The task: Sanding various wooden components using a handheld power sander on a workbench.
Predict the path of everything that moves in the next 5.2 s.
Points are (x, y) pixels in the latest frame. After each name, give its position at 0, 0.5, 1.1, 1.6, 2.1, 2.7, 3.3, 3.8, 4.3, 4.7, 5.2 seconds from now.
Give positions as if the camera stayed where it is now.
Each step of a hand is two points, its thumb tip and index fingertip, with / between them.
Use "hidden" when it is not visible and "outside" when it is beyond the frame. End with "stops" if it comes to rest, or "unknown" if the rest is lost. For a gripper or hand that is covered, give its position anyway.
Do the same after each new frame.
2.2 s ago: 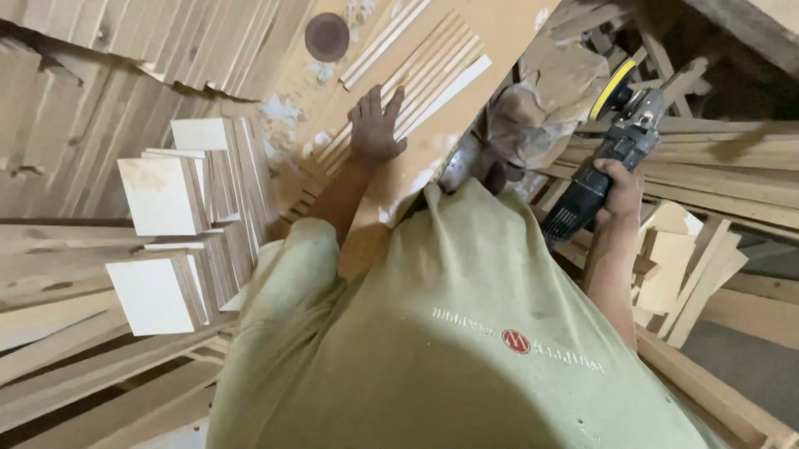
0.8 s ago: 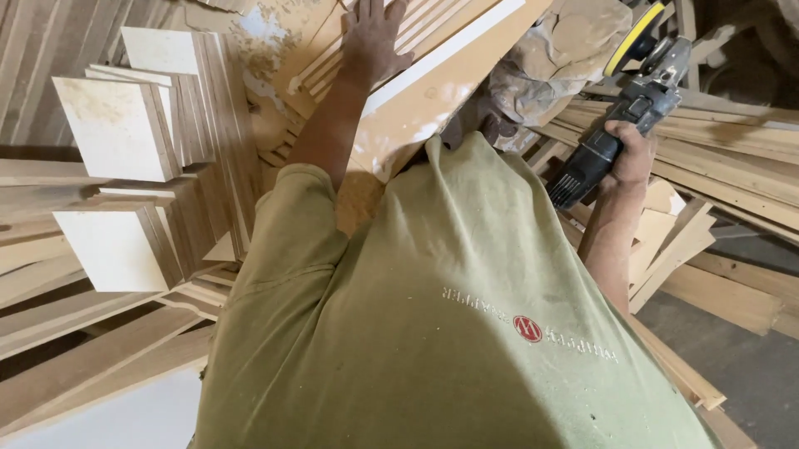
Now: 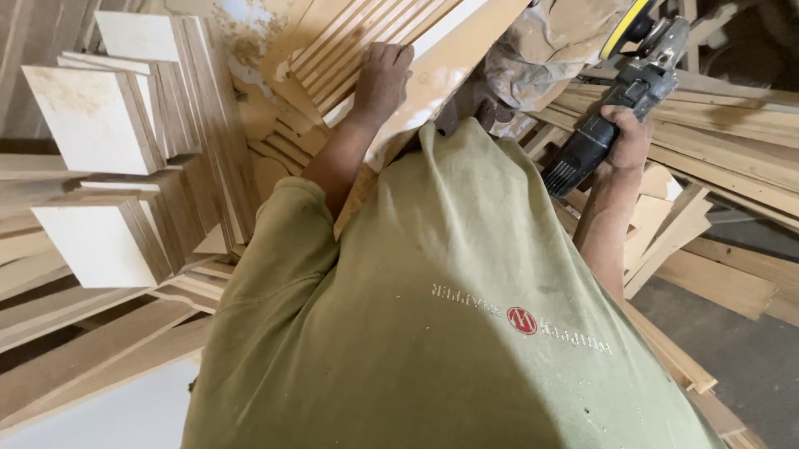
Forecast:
power sander with yellow disc: (622, 102) (617, 103) (616, 101) (537, 67) (476, 39) (479, 16) (450, 91) (454, 91) outside (504, 39) (562, 46)
wide bundle of wooden strips: (378, 40) (376, 44) (383, 38) (395, 54) (396, 52) (396, 50) (407, 49) (404, 57) (406, 52) stops
left hand: (406, 71)/(409, 49) (405, 61)/(394, 35) (402, 74)/(374, 5) (388, 52)/(347, 20) unknown
right hand: (606, 110)/(613, 96) (602, 111)/(606, 98) (599, 109)/(605, 97) (531, 111)/(549, 76) (468, 81)/(498, 34) (486, 57)/(482, 10) (466, 119)/(458, 69) (487, 119)/(484, 98) (549, 39)/outside (505, 78)/(525, 30) (543, 92)/(565, 58)

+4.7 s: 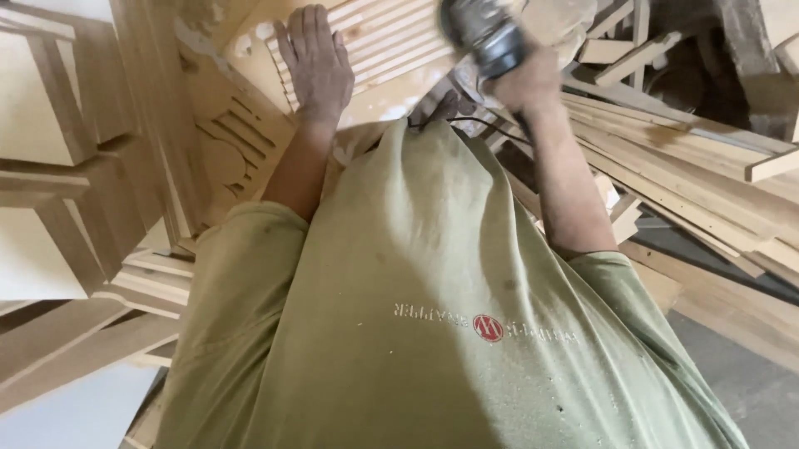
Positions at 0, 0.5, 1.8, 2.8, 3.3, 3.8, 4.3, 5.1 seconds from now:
power sander with yellow disc: (492, 44) (546, 60) (565, 77) (610, 77) (622, 88) (583, 88) (469, 57) (557, 18)
wide bundle of wooden strips: (387, 37) (390, 39) (394, 32) (345, 132) (433, 20) (396, 36) (398, 56) (392, 56)
left hand: (341, 31)/(319, 5) (341, 31)/(320, 4) (344, 30)/outside (377, 121)/(302, 133) (436, 38)/(376, 32) (337, 38)/(338, 27) (373, 37)/(349, 17) (371, 38)/(350, 17)
right hand: (489, 85)/(512, 37) (523, 103)/(546, 71) (530, 97)/(556, 85) (596, 98)/(603, 83) (609, 108)/(612, 95) (563, 115)/(578, 103) (488, 97)/(498, 61) (536, 71)/(554, 30)

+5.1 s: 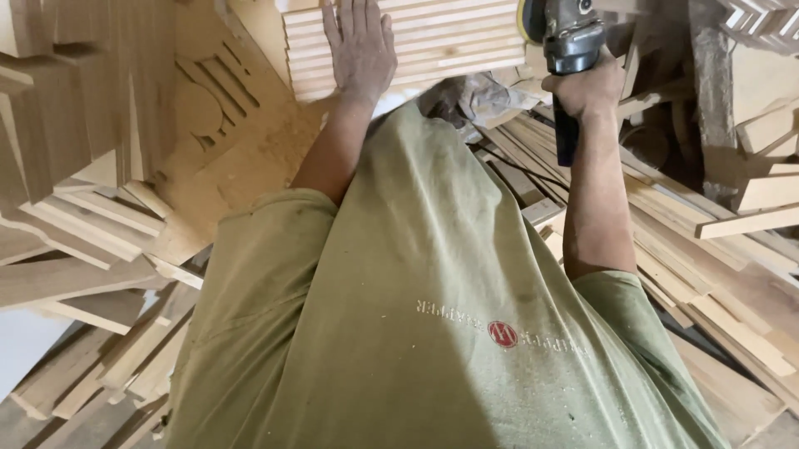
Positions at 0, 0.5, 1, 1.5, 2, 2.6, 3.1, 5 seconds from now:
power sander with yellow disc: (571, 44) (541, 80) (523, 98) (510, 108) (566, 39) (551, 101) (582, 143) (713, 164)
wide bundle of wooden strips: (406, 41) (399, 50) (403, 54) (407, 51) (403, 44) (410, 46) (416, 20) outside
left hand: (389, 17)/outside (387, 17)/outside (385, 19)/outside (383, 15)/outside (384, 11)/outside (387, 11)/outside (404, 90)/outside outside
right hand: (541, 89)/(565, 55) (518, 130)/(539, 92) (510, 145)/(530, 101) (500, 145)/(516, 107) (539, 69)/(569, 47) (561, 105)/(555, 91) (562, 148)/(566, 144) (675, 178)/(689, 159)

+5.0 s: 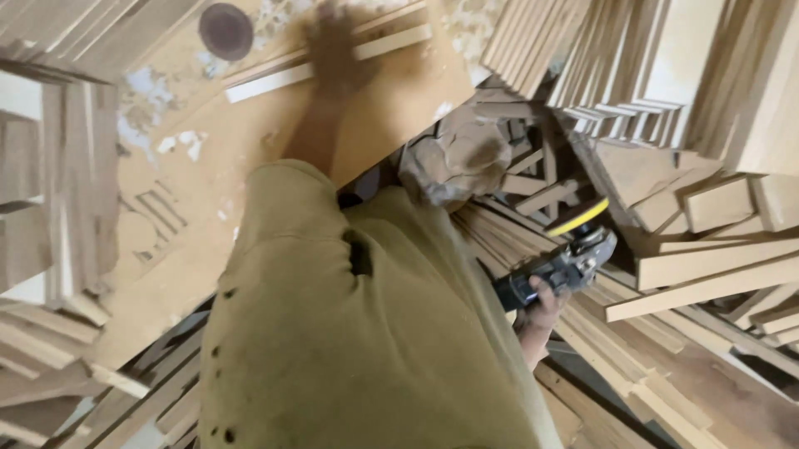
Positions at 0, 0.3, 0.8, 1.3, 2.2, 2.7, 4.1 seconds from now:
power sander with yellow disc: (559, 264) (515, 268) (452, 296) (379, 245) (356, 149) (289, 171) (406, 239)
pair of thin white-faced wooden strips: (328, 60) (331, 64) (304, 112) (271, 147) (257, 156) (260, 158) hidden
left hand: (359, 53)/(313, 8) (329, 85)/(305, 52) (291, 136)/(274, 125) (252, 185)/(224, 159) (242, 183)/(226, 168) (238, 185)/(221, 168) unknown
right hand: (528, 279)/(541, 259) (491, 282)/(506, 260) (428, 308)/(445, 288) (364, 259)/(374, 243) (345, 184)/(357, 147) (302, 209)/(316, 175) (386, 245)/(400, 240)

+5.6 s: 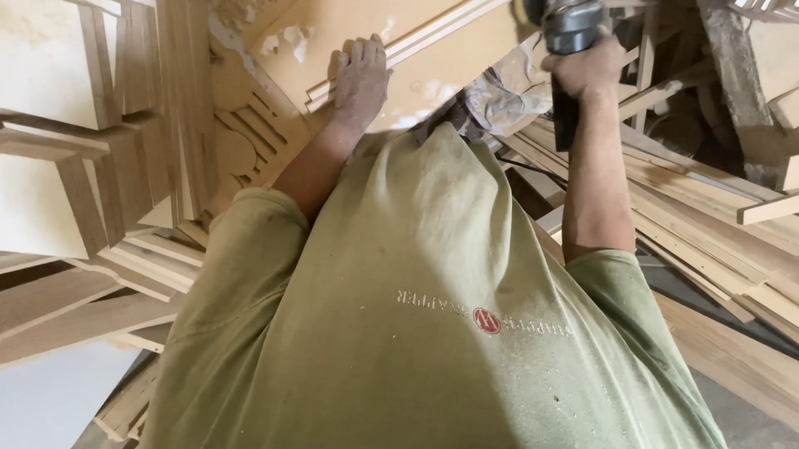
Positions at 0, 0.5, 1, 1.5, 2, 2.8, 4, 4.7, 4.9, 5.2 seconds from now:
power sander with yellow disc: (571, 31) (552, 102) (540, 94) (487, 31) (488, 13) outside (585, 111) (516, 35) (571, 16) (486, 49)
pair of thin white-faced wooden strips: (409, 45) (393, 35) (376, 22) (373, 26) (375, 26) (387, 17) hidden (416, 28) stops
left hand: (392, 70)/(376, 35) (375, 40)/(363, 38) (370, 38)/(354, 9) (357, 50)/(337, 17) (356, 56)/(341, 33) (355, 55)/(335, 28) unknown
right hand: (541, 73)/(566, 43) (531, 114)/(541, 103) (519, 109)/(527, 102) (478, 69)/(499, 34) (486, 63)/(498, 22) (530, 28)/outside (565, 118)/(576, 116) (513, 83)/(523, 35) (542, 66)/(559, 36) (496, 90)/(511, 37)

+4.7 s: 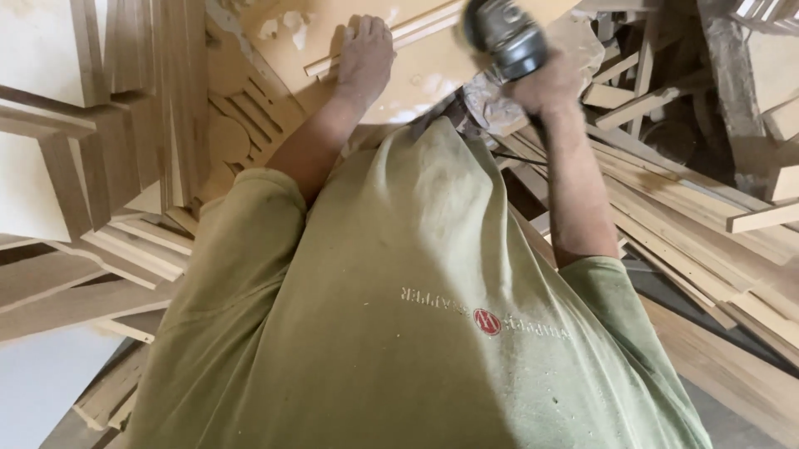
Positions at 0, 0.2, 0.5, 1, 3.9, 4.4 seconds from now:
power sander with yellow disc: (512, 44) (567, 28) (481, 56) (596, 67) (631, 71) (662, 80)
small stack of square wooden panels: (30, 187) (30, 187) (30, 187) hidden hidden (318, 152)
left hand: (395, 53)/(382, 27) (396, 54)/(383, 32) (396, 54)/(382, 29) (394, 53)/(379, 31) (193, 227)/(171, 238) (300, 163)/(241, 169)
right hand: (506, 92)/(519, 44) (537, 76)/(555, 47) (489, 98)/(507, 45) (576, 81)/(592, 64) (614, 92)/(613, 76) (642, 100)/(640, 84)

